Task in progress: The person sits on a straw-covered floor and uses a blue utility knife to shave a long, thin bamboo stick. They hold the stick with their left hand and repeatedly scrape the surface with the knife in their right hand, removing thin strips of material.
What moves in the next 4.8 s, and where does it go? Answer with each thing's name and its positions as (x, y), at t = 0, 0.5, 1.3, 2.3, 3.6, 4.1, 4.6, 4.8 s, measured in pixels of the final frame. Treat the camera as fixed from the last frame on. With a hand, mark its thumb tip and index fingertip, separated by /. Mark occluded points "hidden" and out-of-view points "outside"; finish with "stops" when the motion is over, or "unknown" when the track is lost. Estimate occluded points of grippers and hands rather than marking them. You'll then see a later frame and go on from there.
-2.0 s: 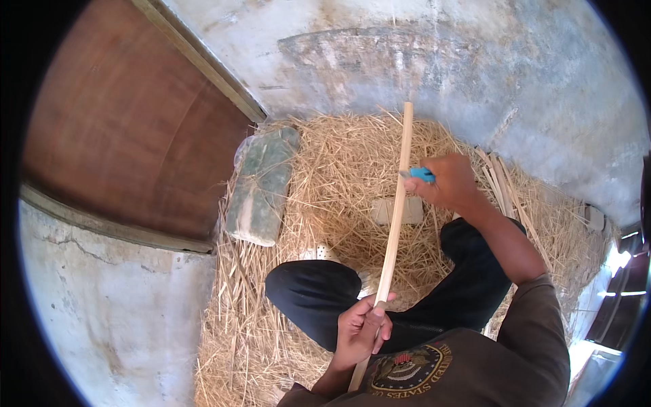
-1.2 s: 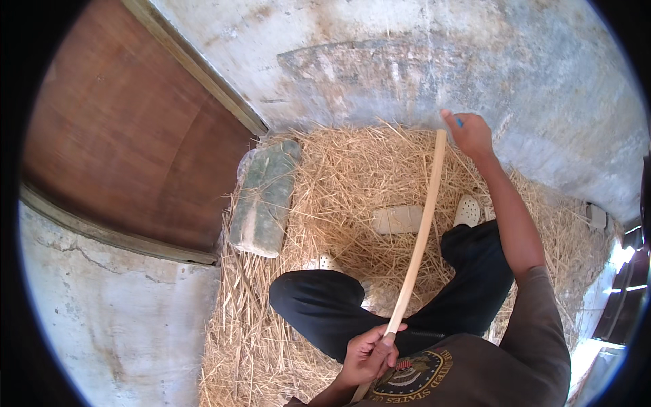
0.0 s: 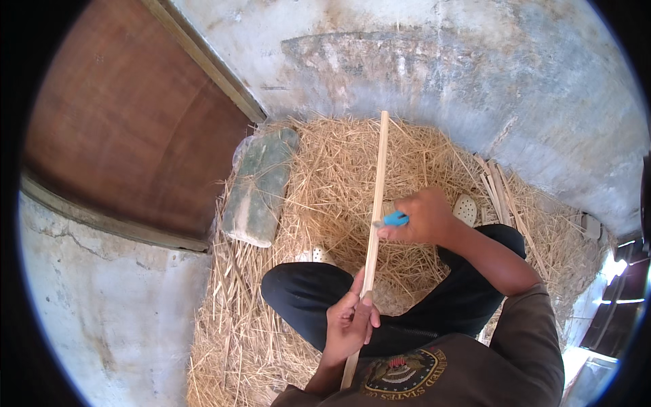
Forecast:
long thin bamboo stick: (372, 249) (392, 259) (373, 246) (389, 254) (376, 242) (393, 250) (385, 249) (373, 241)
blue utility knife: (395, 220) (431, 144) (399, 212) (429, 136) (397, 212) (424, 152) (442, 166) (399, 228)
left hand: (367, 295)/(363, 266) (375, 321)/(376, 292) (368, 301)/(365, 274) (376, 320)/(377, 293) (370, 301)/(368, 271) (378, 322)/(381, 291) (367, 315)/(371, 287) (362, 300)/(363, 271)
right hand: (379, 241)/(407, 222) (413, 148)/(441, 156) (383, 230)/(413, 214) (411, 139)/(436, 147) (382, 233)/(413, 214) (406, 159)/(434, 164) (421, 164)/(443, 181) (386, 246)/(417, 232)

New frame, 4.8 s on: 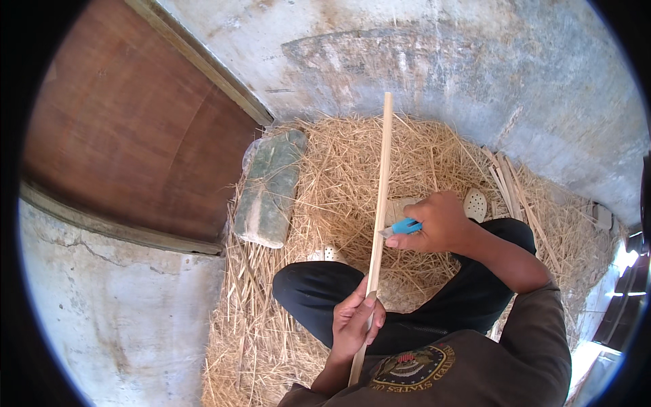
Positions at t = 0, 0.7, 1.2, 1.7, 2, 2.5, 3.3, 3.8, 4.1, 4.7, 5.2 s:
long thin bamboo stick: (378, 240) (386, 247) (381, 248) (388, 253) (394, 258) (389, 263) (375, 242) (380, 248) (379, 247) (395, 260) (372, 258)
blue utility knife: (405, 227) (410, 170) (402, 198) (412, 175) (422, 153) (424, 141) (401, 228) (402, 224) (401, 203) (430, 137) (409, 209)
left hand: (369, 299)/(370, 270) (375, 303)/(377, 277) (376, 305)/(377, 277) (379, 313)/(381, 286) (380, 322)/(383, 294) (372, 328)/(382, 304) (365, 299)/(370, 271) (371, 302)/(373, 274) (372, 303)/(372, 274) (381, 327)/(382, 298) (363, 309)/(367, 283)
right hand: (392, 245)/(423, 229) (393, 182)/(425, 179) (385, 211)/(416, 204) (395, 190)/(425, 187) (407, 160)/(436, 163) (408, 150)/(438, 152) (388, 249)/(420, 228) (387, 242)/(421, 226) (386, 222)/(416, 204) (412, 143)/(444, 149) (395, 224)/(424, 212)

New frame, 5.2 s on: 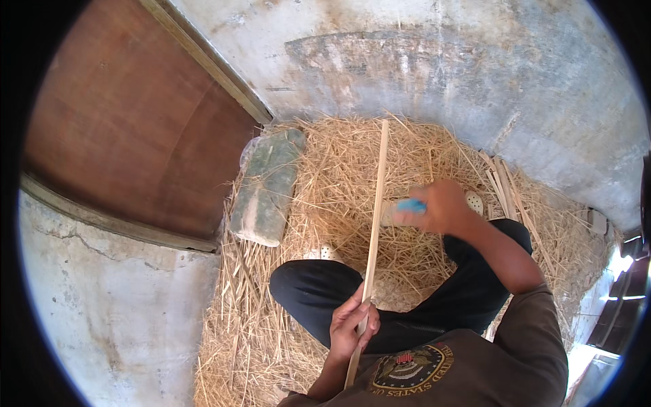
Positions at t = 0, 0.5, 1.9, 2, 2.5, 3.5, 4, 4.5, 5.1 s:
long thin bamboo stick: (372, 254) (376, 250) (381, 256) (380, 258) (402, 265) (377, 249) (385, 255) (378, 254) (375, 253)
blue utility knife: (410, 207) (399, 204) (401, 216) (400, 214) (467, 125) (400, 203) (406, 180) (397, 201) (395, 212)
left hand: (363, 306)/(367, 280) (371, 306)/(371, 281) (379, 309)/(373, 285) (379, 310)/(373, 286) (383, 334)/(381, 306) (379, 307)/(373, 283) (381, 309)/(376, 285) (380, 308)/(375, 283) (376, 309)/(370, 285)
right hand: (396, 220)/(424, 210) (384, 221)/(415, 207) (389, 231)/(420, 218) (389, 222)/(420, 211) (441, 117)/(457, 142) (387, 214)/(418, 203) (386, 202)/(419, 198) (387, 205)/(416, 196) (385, 215)/(415, 202)

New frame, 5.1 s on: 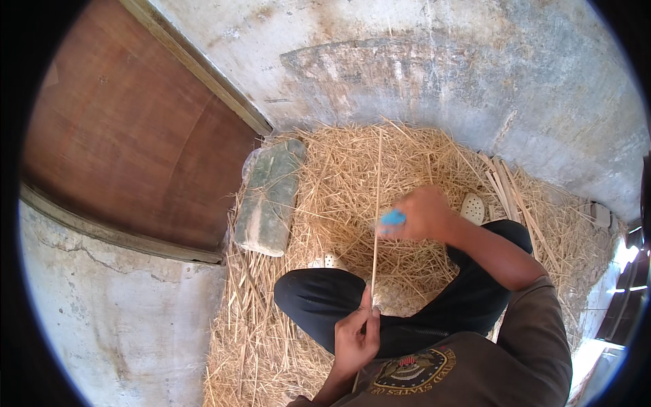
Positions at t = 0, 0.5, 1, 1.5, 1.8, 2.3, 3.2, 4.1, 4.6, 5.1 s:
long thin bamboo stick: (374, 260) (392, 264) (371, 253) (383, 246) (385, 248) (380, 249) (380, 256) (384, 241) (386, 242) (391, 244)
blue utility knife: (393, 219) (419, 151) (413, 197) (404, 226) (409, 194) (402, 220) (429, 170) (413, 214) (414, 199) (418, 204)
left hand: (377, 315)/(370, 291) (387, 326)/(382, 301) (365, 297)/(368, 275) (374, 289)/(380, 270) (376, 296)/(383, 276) (369, 295)/(381, 277) (369, 305)/(380, 290) (377, 285)/(383, 267) (378, 291)/(382, 273) (381, 293)/(386, 275)
right hand: (382, 223)/(413, 208) (406, 151)/(435, 156) (399, 203)/(416, 201) (391, 244)/(421, 225) (394, 207)/(424, 195) (388, 238)/(418, 218) (421, 168)/(432, 171) (408, 224)/(433, 212) (407, 217)/(433, 206) (412, 212)/(437, 203)

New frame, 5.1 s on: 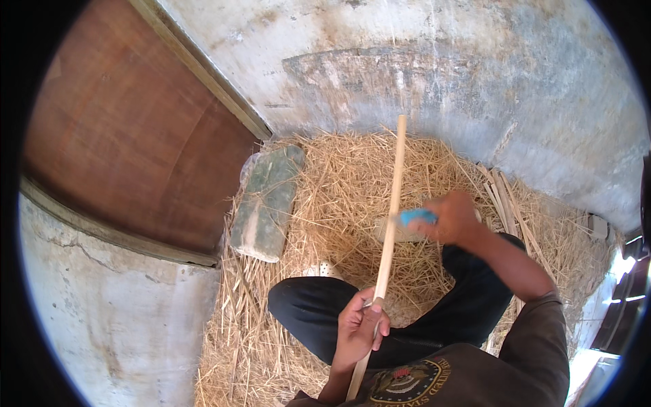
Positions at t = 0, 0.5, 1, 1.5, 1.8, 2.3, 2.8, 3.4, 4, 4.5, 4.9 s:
long thin bamboo stick: (388, 256) (387, 257) (391, 270) (382, 276) (367, 265) (372, 266) (376, 268) (376, 265) (383, 271) (388, 277) (373, 260)
blue utility knife: (416, 217) (419, 204) (431, 171) (468, 147) (399, 243) (400, 242) (406, 230) (401, 232) (414, 201) (459, 155) (403, 239)
left hand: (376, 305)/(382, 288) (377, 311)/(382, 292) (376, 331)/(383, 312) (369, 336)/(376, 321) (360, 314)/(366, 297) (366, 316)/(372, 296) (368, 318)/(373, 298) (376, 317)/(373, 295) (380, 330)/(375, 307) (375, 336)/(378, 316) (367, 306)/(373, 285)
right hand: (410, 225)/(435, 216) (410, 218)/(439, 204) (422, 182)/(449, 177) (448, 150)/(467, 162) (394, 258)/(423, 239) (394, 252)/(423, 237) (399, 240)/(426, 229) (394, 250)/(422, 236) (405, 212)/(435, 207) (439, 159)/(461, 174) (396, 253)/(425, 238)

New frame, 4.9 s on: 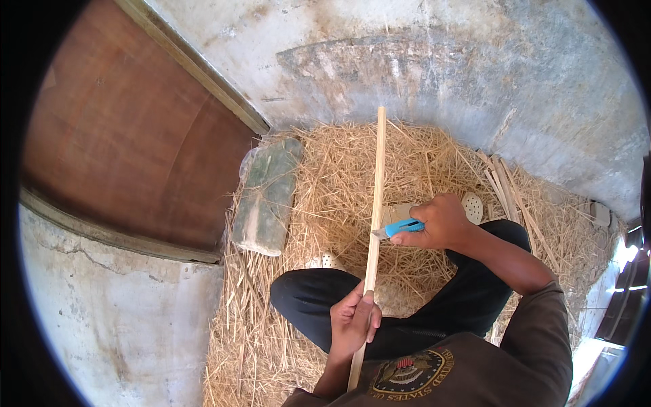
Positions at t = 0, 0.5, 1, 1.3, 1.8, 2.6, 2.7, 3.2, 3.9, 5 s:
long thin bamboo stick: (373, 249) (376, 248) (385, 254) (407, 266) (386, 241) (366, 220) (362, 219) (372, 219) (380, 219) (387, 223)
blue utility knife: (403, 228) (408, 198) (422, 170) (457, 126) (407, 177) (401, 207) (393, 221) (389, 238) (391, 242) (408, 188)
left hand: (369, 296)/(374, 275) (363, 291)/(380, 275) (370, 304)/(386, 286) (379, 324)/(394, 310) (379, 282)/(385, 263) (357, 293)/(368, 274) (354, 289)/(365, 272) (370, 297)/(370, 276) (377, 307)/(368, 286) (377, 319)/(372, 298)
right hand: (396, 241)/(426, 226) (397, 218)/(428, 208) (411, 180)/(439, 180) (442, 131)/(465, 149) (390, 195)/(396, 203) (397, 216)/(404, 204) (389, 233)/(403, 219) (379, 248)/(409, 229) (379, 258)/(408, 237) (392, 208)/(418, 202)

